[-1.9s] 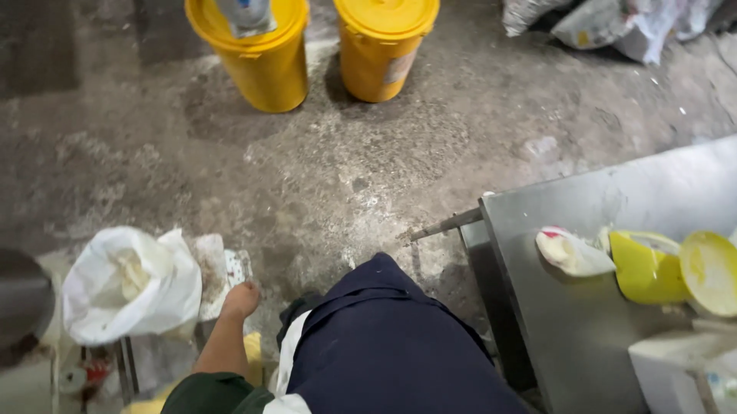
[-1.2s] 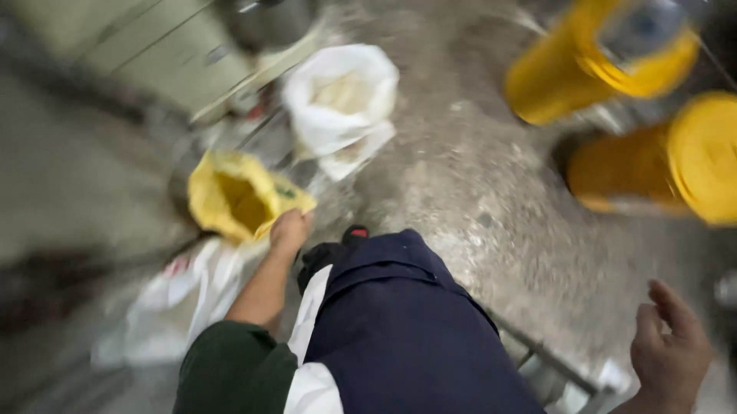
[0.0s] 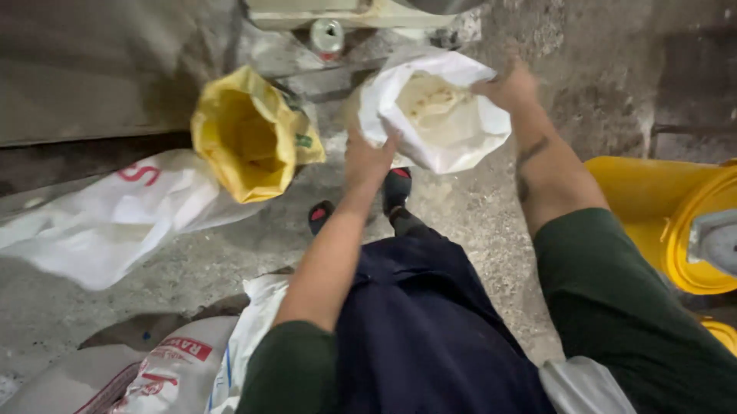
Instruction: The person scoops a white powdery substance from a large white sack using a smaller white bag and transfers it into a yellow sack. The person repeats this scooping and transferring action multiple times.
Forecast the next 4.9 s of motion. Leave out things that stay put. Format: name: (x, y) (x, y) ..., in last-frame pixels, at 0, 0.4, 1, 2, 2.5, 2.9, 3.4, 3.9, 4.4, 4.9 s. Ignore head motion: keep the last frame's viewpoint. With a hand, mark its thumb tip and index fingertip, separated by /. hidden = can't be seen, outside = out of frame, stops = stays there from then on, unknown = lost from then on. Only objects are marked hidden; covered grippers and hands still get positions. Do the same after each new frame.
white plastic jug scoop: hidden hidden hidden (457, 110) (433, 114) (215, 149) (49, 258) (128, 204) (187, 175) (155, 180)
white sack with rolled rim: (432, 112) (436, 118) (434, 104) (420, 124) stops
large white flour sack with red lettering: (121, 216) (121, 216) (121, 216) (121, 216) (121, 216) (123, 211) (93, 241) (82, 261) (136, 228) (131, 214)
left hand: (394, 144)/(350, 124) (381, 138)/(363, 116) (382, 136)/(368, 111) (282, 301)/(270, 300) (211, 301)/(207, 297) (136, 180)/(134, 187) (108, 251)/(96, 239) (97, 283)/(66, 276) (124, 252)/(139, 251) (121, 250)/(136, 250)
right hand: (475, 94)/(505, 66) (509, 72)/(509, 60) (423, 115)/(429, 105) (421, 115)/(441, 95) (463, 114)/(479, 114) (261, 174)/(266, 175) (60, 270)/(75, 240) (134, 223)/(149, 199) (187, 199)/(198, 179) (158, 212)/(174, 193)

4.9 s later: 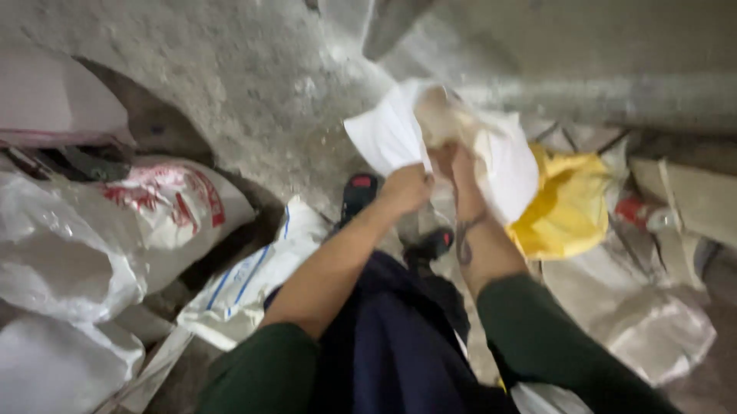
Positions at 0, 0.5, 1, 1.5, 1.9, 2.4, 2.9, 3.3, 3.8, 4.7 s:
white plastic jug scoop: (461, 136) (452, 157) (482, 160) (611, 305) outside (686, 358) (713, 386) (550, 218) (486, 153) (482, 162)
large white flour sack with red lettering: (438, 144) (440, 152) (450, 154) (450, 154) (450, 154) (450, 154) (450, 154) (436, 151) (446, 149) (448, 162)
left hand: (429, 173)/(419, 175) (417, 179)/(404, 183) (379, 176)/(382, 178) (397, 239)/(385, 237) (540, 303)/(521, 291) (605, 309)/(593, 305) (528, 286)/(516, 278) (413, 187)/(402, 194) (403, 191)/(399, 192) (412, 185)/(402, 191)
right hand: (431, 152)/(446, 151) (465, 188)/(464, 177) (505, 220)/(503, 205) (602, 364)/(596, 346) outside (653, 344)/(662, 351) (719, 402)/outside (534, 242)/(551, 229) (448, 175)/(468, 168) (440, 170)/(446, 163)

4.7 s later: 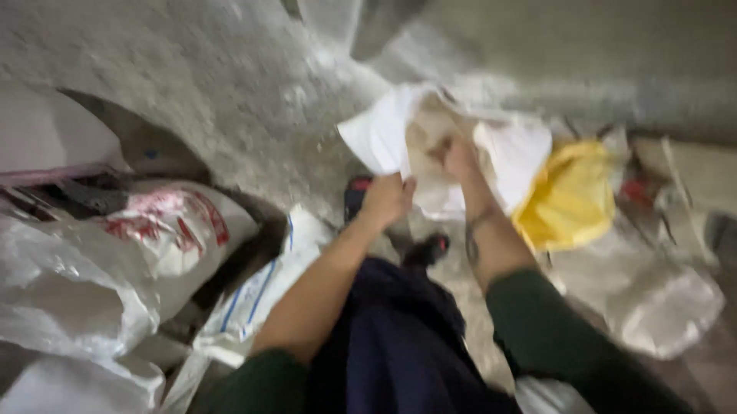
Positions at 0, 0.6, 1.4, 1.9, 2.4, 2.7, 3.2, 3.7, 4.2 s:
white plastic jug scoop: (478, 144) (427, 140) (535, 199) (715, 369) (669, 304) (687, 335) (600, 239) (486, 137) (502, 144)
large white flour sack with red lettering: (443, 147) (433, 148) (385, 105) (385, 105) (385, 105) (385, 105) (427, 127) (446, 143) (454, 152)
left hand: (410, 178)/(400, 185) (407, 181)/(401, 178) (387, 227)/(377, 219) (404, 255)/(390, 250) (448, 268)/(437, 263) (429, 252)/(417, 252) (419, 170)/(400, 180) (415, 195)/(409, 203) (434, 184)/(420, 193)
right hand: (436, 156)/(441, 149) (444, 165)/(442, 159) (549, 263)/(543, 245) (709, 400)/(705, 389) (646, 302)/(651, 301) (670, 330)/(682, 335) (581, 277)/(599, 263) (449, 152)/(459, 148) (459, 155)/(474, 150)

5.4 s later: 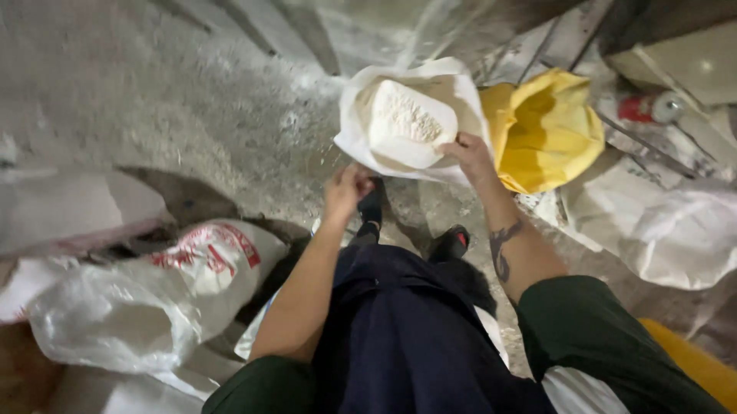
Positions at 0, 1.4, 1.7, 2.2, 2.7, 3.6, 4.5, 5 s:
white plastic jug scoop: (410, 124) outside outside outside outside (655, 406) outside outside
white sack with rolled rim: (674, 230) (682, 219) (693, 225) (696, 226) (690, 223) (714, 231) stops
left hand: (352, 168)/(363, 176) (635, 197)/(623, 189) (645, 199)/(631, 189) (659, 203)/(634, 191) (650, 213)/(637, 202) (524, 218)/(511, 213) (532, 287)/(527, 269) (529, 300)/(523, 282)
right hand: (442, 149)/(440, 142) (735, 246)/(734, 251) outside outside (717, 247)/(724, 250) (629, 391)/(631, 390) outside outside

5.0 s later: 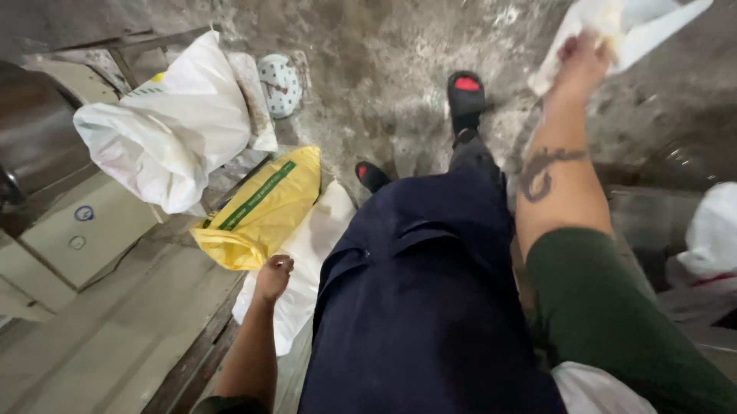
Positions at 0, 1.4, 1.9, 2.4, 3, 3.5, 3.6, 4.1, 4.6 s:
white plastic jug scoop: (616, 29) (230, 328) (276, 266) (264, 271) (268, 256) (283, 258) (292, 264) (261, 306) (186, 285)
large white flour sack with red lettering: (299, 270) (295, 256) (301, 248) (284, 252) (294, 255) (293, 246) (295, 253) (301, 265) (301, 265)
left hand: (291, 261)/(288, 259) (278, 337)/(298, 334) (287, 329)/(293, 321) (283, 339)/(293, 332) (284, 335)/(292, 328) (281, 325)/(290, 319) (280, 331)/(288, 324) (321, 334)/(333, 323) (361, 325)/(362, 321)
right hand: (596, 25)/(601, 23) (242, 333)/(233, 319) (281, 267)/(279, 257) (271, 276)/(267, 268) (284, 265)/(284, 256) (294, 263)/(299, 255) (289, 262)/(291, 254) (246, 296)/(250, 289) (187, 277)/(193, 271)

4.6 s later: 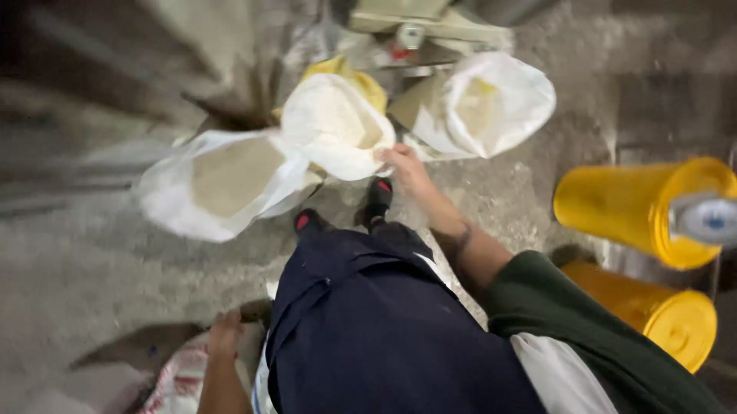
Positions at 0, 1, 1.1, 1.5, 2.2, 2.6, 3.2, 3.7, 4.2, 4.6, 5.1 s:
white plastic jug scoop: (336, 124) (531, 82) (547, 84) (560, 191) (528, 269) (503, 269) (475, 277) (484, 267) (495, 190) (304, 157) (252, 157)
white sack with rolled rim: (489, 103) (489, 103) (489, 103) (489, 103) (473, 111) (492, 118) (489, 109) stops
large white flour sack with red lettering: (225, 184) (225, 184) (225, 184) (225, 184) (225, 184) (225, 184) (225, 184) (225, 184) (225, 184) (232, 173) (262, 166)
left hand: (247, 315)/(244, 311) (304, 264)/(299, 264) (302, 257)/(297, 262) (343, 190)/(334, 188) (457, 167)/(455, 158) (486, 155)/(491, 142) (403, 215)/(411, 189) (387, 226)/(381, 208) (297, 268)/(283, 263) (233, 233)/(234, 244) (231, 237)/(233, 232)
right hand: (386, 156)/(380, 154) (503, 100)/(518, 96) (516, 104)/(533, 107) (564, 215)/(556, 218) (522, 284)/(514, 286) (497, 276)/(488, 279) (474, 276)/(468, 277) (479, 279)/(466, 283) (489, 224)/(496, 227) (329, 192)/(342, 176) (254, 175)/(256, 161)

